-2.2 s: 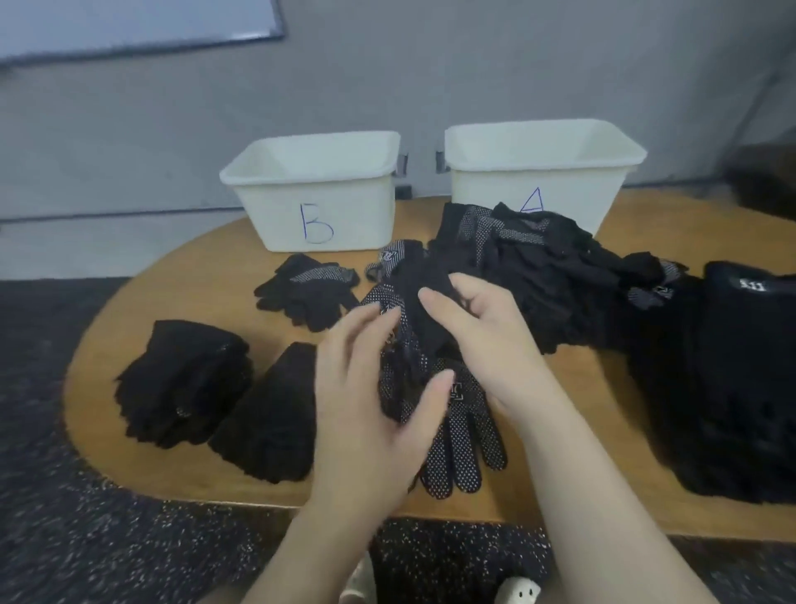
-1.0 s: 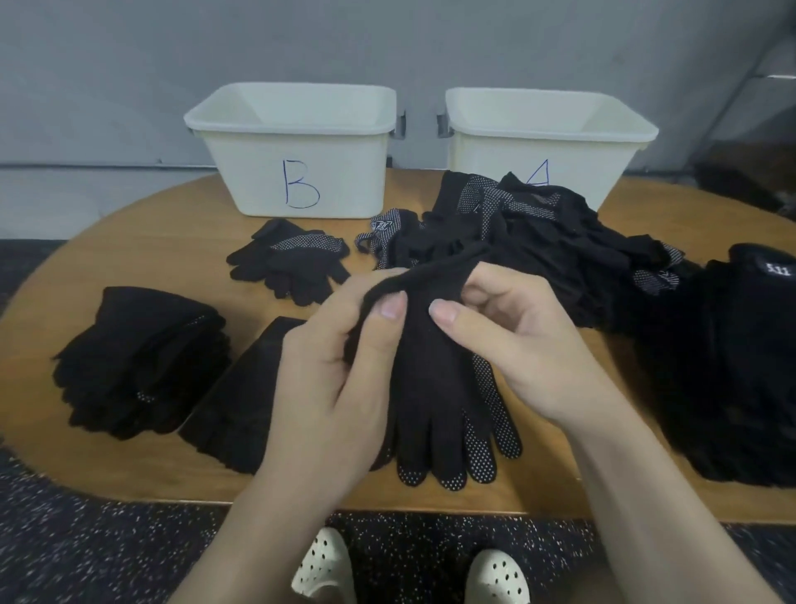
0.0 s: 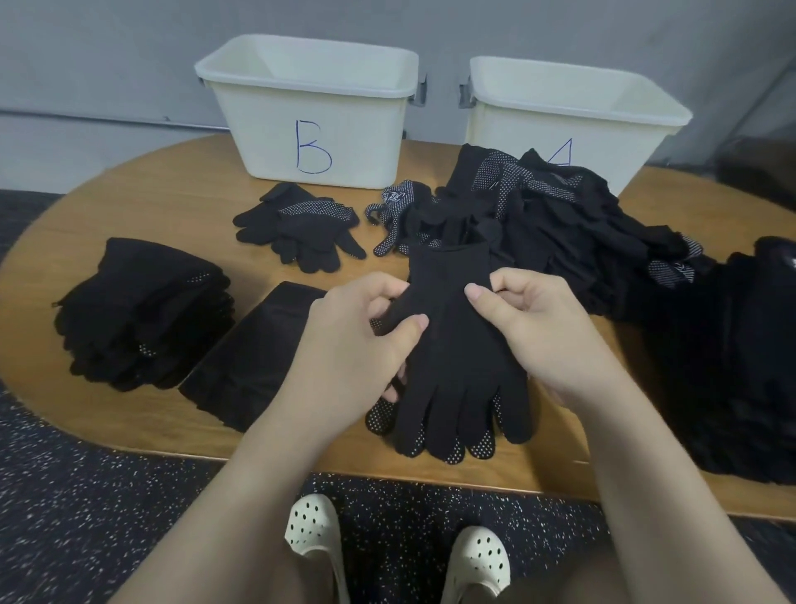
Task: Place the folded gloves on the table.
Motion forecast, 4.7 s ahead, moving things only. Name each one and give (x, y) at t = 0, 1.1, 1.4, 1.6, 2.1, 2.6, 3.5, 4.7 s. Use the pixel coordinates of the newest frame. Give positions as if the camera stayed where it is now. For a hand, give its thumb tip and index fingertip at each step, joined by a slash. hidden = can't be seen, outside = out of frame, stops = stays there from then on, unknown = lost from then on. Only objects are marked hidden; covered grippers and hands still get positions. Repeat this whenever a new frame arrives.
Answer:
black dotted-grip glove: (456, 349) (449, 357) stops
left hand: (417, 316)/(416, 300) (408, 354)/(395, 307) (379, 323)/(374, 304) (380, 321)/(381, 320) (381, 331)/(373, 353) (383, 339)/(374, 359) (399, 316)/(409, 313) (407, 323)/(421, 288)
right hand: (467, 282)/(482, 316) (466, 303)/(493, 326) (463, 299)/(479, 322) (465, 297)/(483, 321) (461, 293)/(469, 308) (463, 289)/(477, 309) (452, 290)/(466, 284) (445, 421)/(425, 412)

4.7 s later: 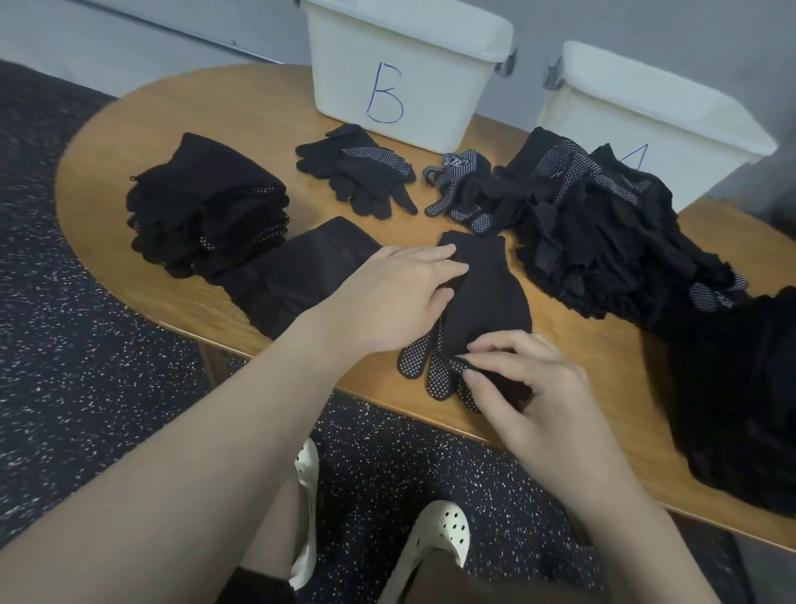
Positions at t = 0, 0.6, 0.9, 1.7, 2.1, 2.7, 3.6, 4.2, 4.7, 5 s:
left hand: (448, 282)/(467, 254) (447, 283)/(467, 257) (448, 285)/(467, 257) (448, 284)/(467, 259) (449, 284)/(466, 257) (464, 307)/(468, 255) (459, 306)/(468, 254) (490, 338)/(472, 256) (498, 331)/(470, 259) (508, 342)/(473, 261)
right hand: (468, 376)/(451, 364) (460, 379)/(449, 372) (469, 365)/(466, 366) (464, 373)/(453, 371) (450, 369)/(445, 370) (501, 396)/(503, 376) (477, 402)/(474, 408) (517, 413)/(515, 388) (502, 405)/(489, 399) (538, 388)/(531, 379)

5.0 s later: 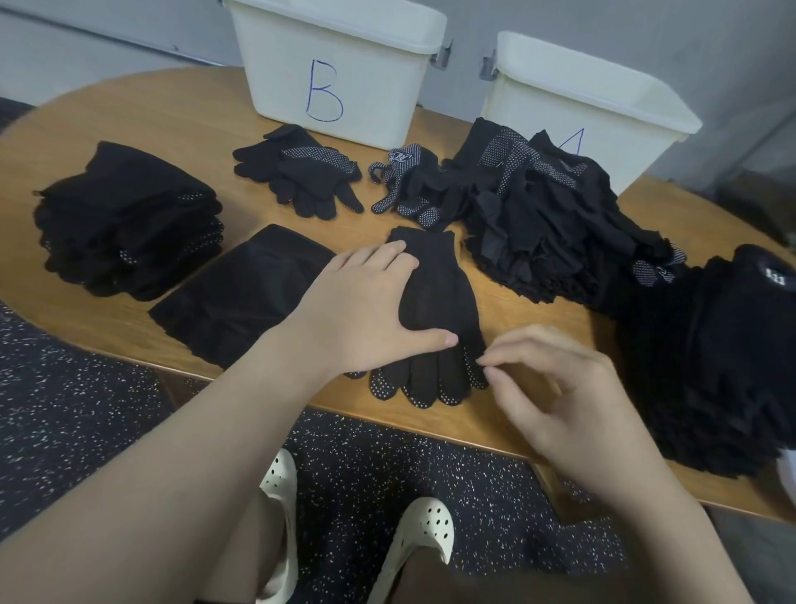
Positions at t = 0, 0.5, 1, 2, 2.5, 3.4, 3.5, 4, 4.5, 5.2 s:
black dotted-grip glove: (432, 314) (434, 315) (434, 314) (432, 316) (409, 317) (415, 319) (409, 328) (417, 328) (419, 348) (419, 356)
left hand: (455, 333)/(419, 255) (455, 335)/(419, 254) (455, 335)/(418, 254) (429, 282)/(408, 256) (414, 244)/(414, 226) (408, 252)/(411, 242) (406, 252)/(410, 243) (404, 252)/(410, 242) (403, 317)/(414, 305) (378, 372)/(386, 356)
right hand: (485, 376)/(478, 368) (479, 391)/(473, 365) (479, 384)/(479, 381) (471, 382)/(484, 391) (404, 329)/(404, 274) (393, 381)/(368, 347) (443, 317)/(435, 297) (445, 270)/(441, 266) (465, 324)/(455, 310) (457, 347)/(447, 320)

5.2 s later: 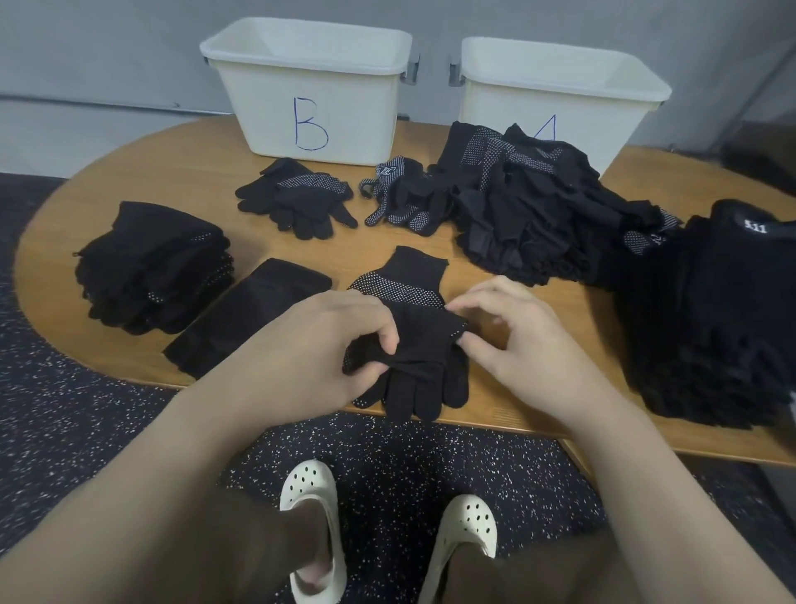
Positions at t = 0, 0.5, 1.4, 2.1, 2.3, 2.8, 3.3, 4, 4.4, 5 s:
black dotted-grip glove: (420, 349) (420, 351) (397, 348) (407, 351) (411, 350) (415, 337) (303, 263) (124, 198) (141, 213) (145, 235)
left hand: (383, 368)/(388, 352) (383, 374)/(388, 358) (396, 352)/(402, 286) (398, 322)/(404, 282) (403, 323)/(407, 293) (398, 302)/(389, 305) (268, 238)/(268, 224) (80, 188)/(83, 173) (109, 211)/(109, 200) (73, 194)/(76, 170)
right hand: (457, 337)/(444, 313) (458, 336)/(439, 317) (405, 358)/(411, 300) (433, 324)/(444, 299) (431, 328)/(437, 301) (443, 303)/(449, 312) (332, 258)/(318, 231) (153, 202)/(143, 194) (154, 208)/(179, 223) (144, 207)/(147, 176)

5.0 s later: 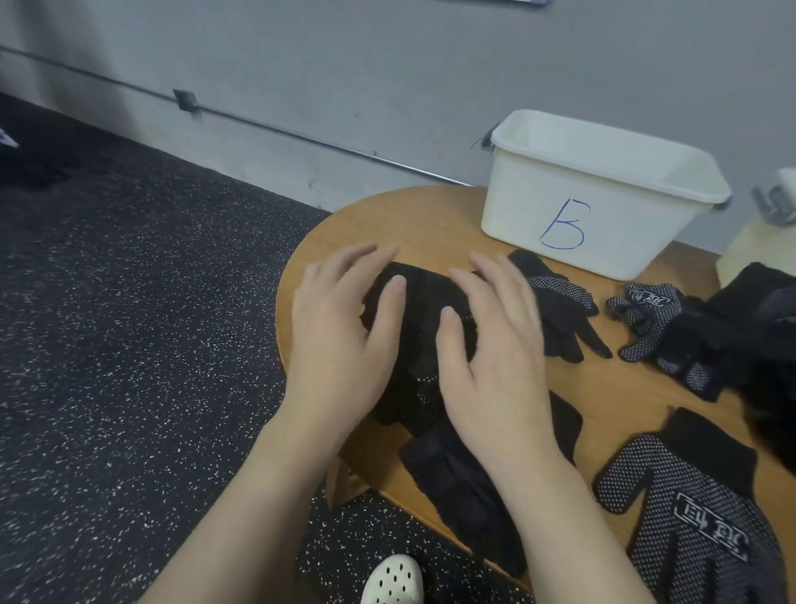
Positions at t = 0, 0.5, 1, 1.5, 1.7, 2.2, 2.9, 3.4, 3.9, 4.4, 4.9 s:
black dotted-grip glove with white logo: (563, 309) (563, 309) (563, 309) (563, 309) (547, 299) (692, 267) outside outside outside outside (766, 592)
left hand: (393, 277)/(392, 248) (399, 308)/(411, 284) (403, 318)/(399, 292) (577, 432)/(595, 382) (576, 429)/(580, 374) (580, 424)/(579, 377) outside outside (795, 451)/outside outside (770, 505)/(777, 540)
right hand: (452, 307)/(454, 270) (433, 333)/(432, 289) (496, 331)/(486, 294) (545, 330)/(548, 299) (561, 316)/(553, 304) outside/(782, 231) outside outside outside outside outside

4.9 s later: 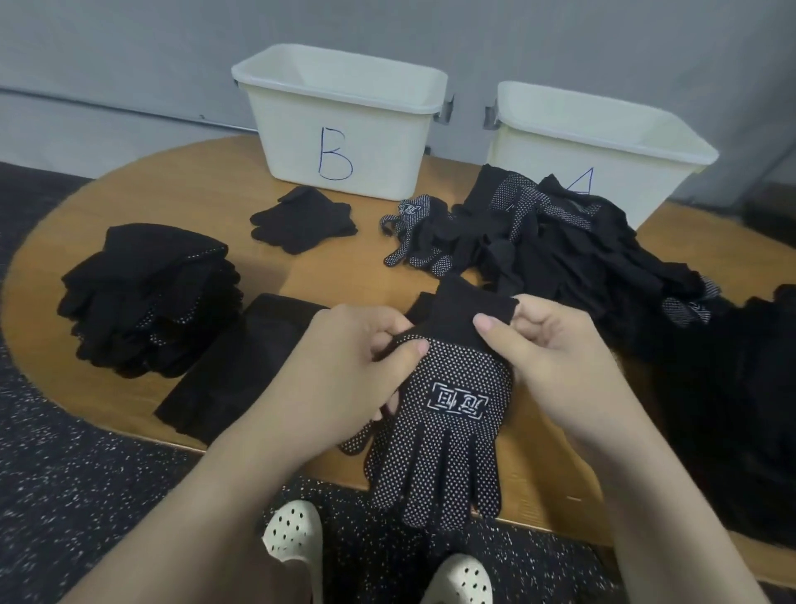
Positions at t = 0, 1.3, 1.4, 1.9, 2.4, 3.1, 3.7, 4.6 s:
black dotted-grip glove with white logo: (448, 405) (446, 390) (445, 390) (438, 393) stops
black knit glove: (303, 219) (303, 219) (303, 219) (303, 219) (303, 219) (303, 219) (315, 223) (380, 231)
left hand: (420, 337)/(425, 361) (390, 362)/(390, 345) (392, 364)/(390, 347) (412, 352)/(420, 341) (436, 393)/(429, 319) (313, 349)/(317, 292) (291, 331)/(286, 268) (304, 300)/(263, 238)
right hand: (476, 314)/(504, 353) (466, 309)/(481, 323) (468, 310)/(482, 324) (451, 349)/(451, 347) (433, 362)/(432, 309) (383, 331)/(387, 289) (308, 243)/(307, 224) (355, 118)/(352, 146)

